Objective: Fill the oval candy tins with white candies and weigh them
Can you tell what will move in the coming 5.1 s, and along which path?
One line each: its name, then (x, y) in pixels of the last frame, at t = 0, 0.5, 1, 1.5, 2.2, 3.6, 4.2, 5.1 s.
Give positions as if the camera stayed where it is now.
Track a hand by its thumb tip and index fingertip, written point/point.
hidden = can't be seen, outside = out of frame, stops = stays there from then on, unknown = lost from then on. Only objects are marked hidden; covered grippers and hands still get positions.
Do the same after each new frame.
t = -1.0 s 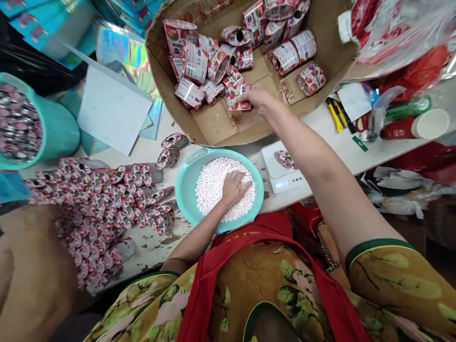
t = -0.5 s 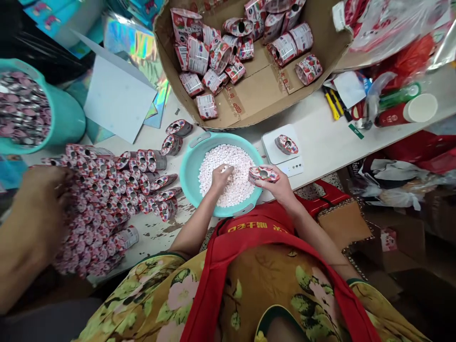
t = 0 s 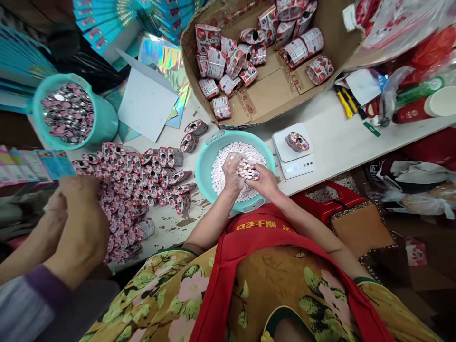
oval strawberry-print candy tin: (249, 172) (252, 170) (254, 167) (254, 167) (278, 173) (338, 179) (335, 170) (311, 151)
oval strawberry-print candy tin: (297, 143) (297, 143) (297, 143) (297, 143) (297, 143) (297, 143) (302, 143) (191, 141)
left hand: (240, 154)/(240, 159) (244, 148)/(241, 156) (245, 139)/(245, 154) (244, 139)/(247, 155) (251, 154)/(247, 159) (281, 148)/(275, 150) (299, 148)/(297, 150) (196, 143)/(194, 147)
right hand: (246, 180)/(247, 172) (250, 176)/(249, 168) (250, 173)/(251, 165) (249, 172)/(250, 165) (272, 180)/(275, 166) (334, 178)/(343, 173) (327, 168)/(337, 164) (230, 91)/(236, 88)

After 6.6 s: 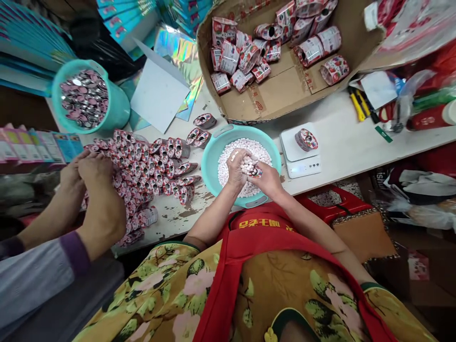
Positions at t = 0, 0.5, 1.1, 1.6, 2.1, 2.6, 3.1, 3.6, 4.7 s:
oval strawberry-print candy tin: (306, 140) (306, 140) (306, 140) (306, 140) (306, 140) (306, 140) (307, 140) (283, 135) (265, 180)
oval strawberry-print candy tin: (251, 169) (254, 165) (257, 162) (258, 161) (260, 164) (278, 178) (318, 180) (315, 143) (309, 139)
left hand: (245, 150)/(246, 155) (249, 140)/(246, 150) (254, 136)/(250, 145) (257, 134)/(253, 146) (255, 132)/(252, 146) (249, 156)/(247, 157) (314, 140)/(305, 143) (286, 140)/(287, 140) (263, 151)/(266, 164)
right hand: (249, 177)/(250, 168) (251, 172)/(252, 164) (251, 168)/(253, 160) (252, 168)/(253, 163) (254, 169)/(253, 160) (273, 185)/(273, 172) (312, 181)/(317, 173) (312, 145)/(318, 137) (262, 180)/(265, 175)

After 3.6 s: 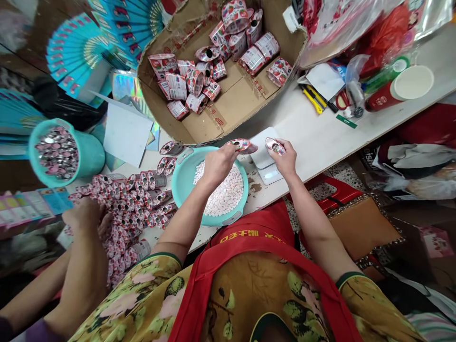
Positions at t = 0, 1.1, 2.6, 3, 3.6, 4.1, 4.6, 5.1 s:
oval strawberry-print candy tin: (243, 146) (231, 194) (278, 183) (290, 186) (289, 200) (283, 168) (266, 143) (264, 143)
oval strawberry-print candy tin: (276, 146) (270, 144) (270, 144) (269, 144) (270, 145) (221, 141) (159, 181) hidden
left hand: (239, 154)/(240, 153) (218, 170)/(227, 180) (257, 152)/(258, 151) (260, 147)/(263, 144) (256, 151)/(260, 149) (220, 149)/(219, 152) (169, 185)/(169, 187) (219, 181)/(220, 180)
right hand: (271, 150)/(276, 141) (222, 199)/(228, 191) (273, 190)/(277, 178) (285, 190)/(291, 180) (283, 204)/(289, 194) (275, 172)/(287, 164) (266, 152)/(279, 137) (271, 165)/(279, 156)

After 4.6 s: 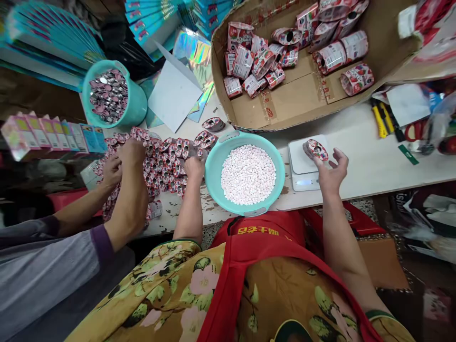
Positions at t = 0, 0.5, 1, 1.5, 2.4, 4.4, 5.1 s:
oval strawberry-print candy tin: (316, 151) (314, 151) (314, 151) (314, 151) (298, 169) hidden hidden
oval strawberry-print candy tin: (357, 79) (357, 79) (357, 79) (357, 79) (357, 79) (357, 79) (340, 79)
left hand: (202, 160)/(200, 162) (250, 172)/(250, 171) (202, 159)/(202, 157) (259, 173)/(260, 169) (261, 170)/(263, 169) (250, 181)/(245, 165) (265, 174)/(265, 160)
right hand: (314, 160)/(332, 150) (319, 176)/(329, 169) (318, 179)/(327, 175) (330, 186)/(334, 184) (292, 172)/(299, 162) (321, 157)/(327, 149) (352, 71)/(353, 71)

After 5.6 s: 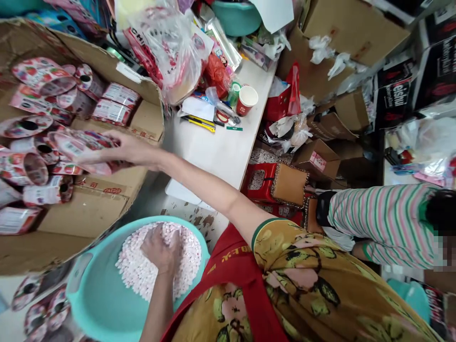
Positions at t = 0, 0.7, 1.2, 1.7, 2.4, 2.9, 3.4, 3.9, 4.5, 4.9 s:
oval strawberry-print candy tin: (87, 152) (190, 220) (159, 264) (159, 257) (158, 256) (154, 255) (155, 256) (153, 255) (167, 200) (151, 273)
right hand: (86, 152)/(91, 146) (184, 237)/(184, 211) (162, 273)/(152, 265) (163, 266)/(156, 256) (159, 264)/(157, 255) (155, 263)/(147, 255) (152, 267)/(145, 257) (150, 274)/(147, 251) (164, 210)/(166, 193) (150, 281)/(151, 262)

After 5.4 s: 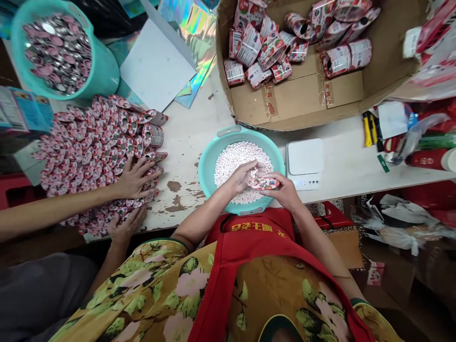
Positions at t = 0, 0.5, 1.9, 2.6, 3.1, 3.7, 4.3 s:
oval strawberry-print candy tin: (264, 182) (310, 159) stops
oval strawberry-print candy tin: hidden hidden (277, 195) (262, 181) (257, 175) (261, 173) (262, 171)
left hand: (258, 161)/(261, 167) (259, 160)/(259, 153) (265, 158)/(261, 153) (251, 161)/(248, 166) (260, 155)/(253, 159) (263, 149)/(257, 156) (267, 146)/(260, 157)
right hand: (260, 194)/(262, 178) (302, 162)/(313, 157) (273, 200)/(273, 187) (255, 185)/(256, 174) (253, 181)/(254, 172) (256, 179)/(258, 169) (255, 177)/(258, 169)

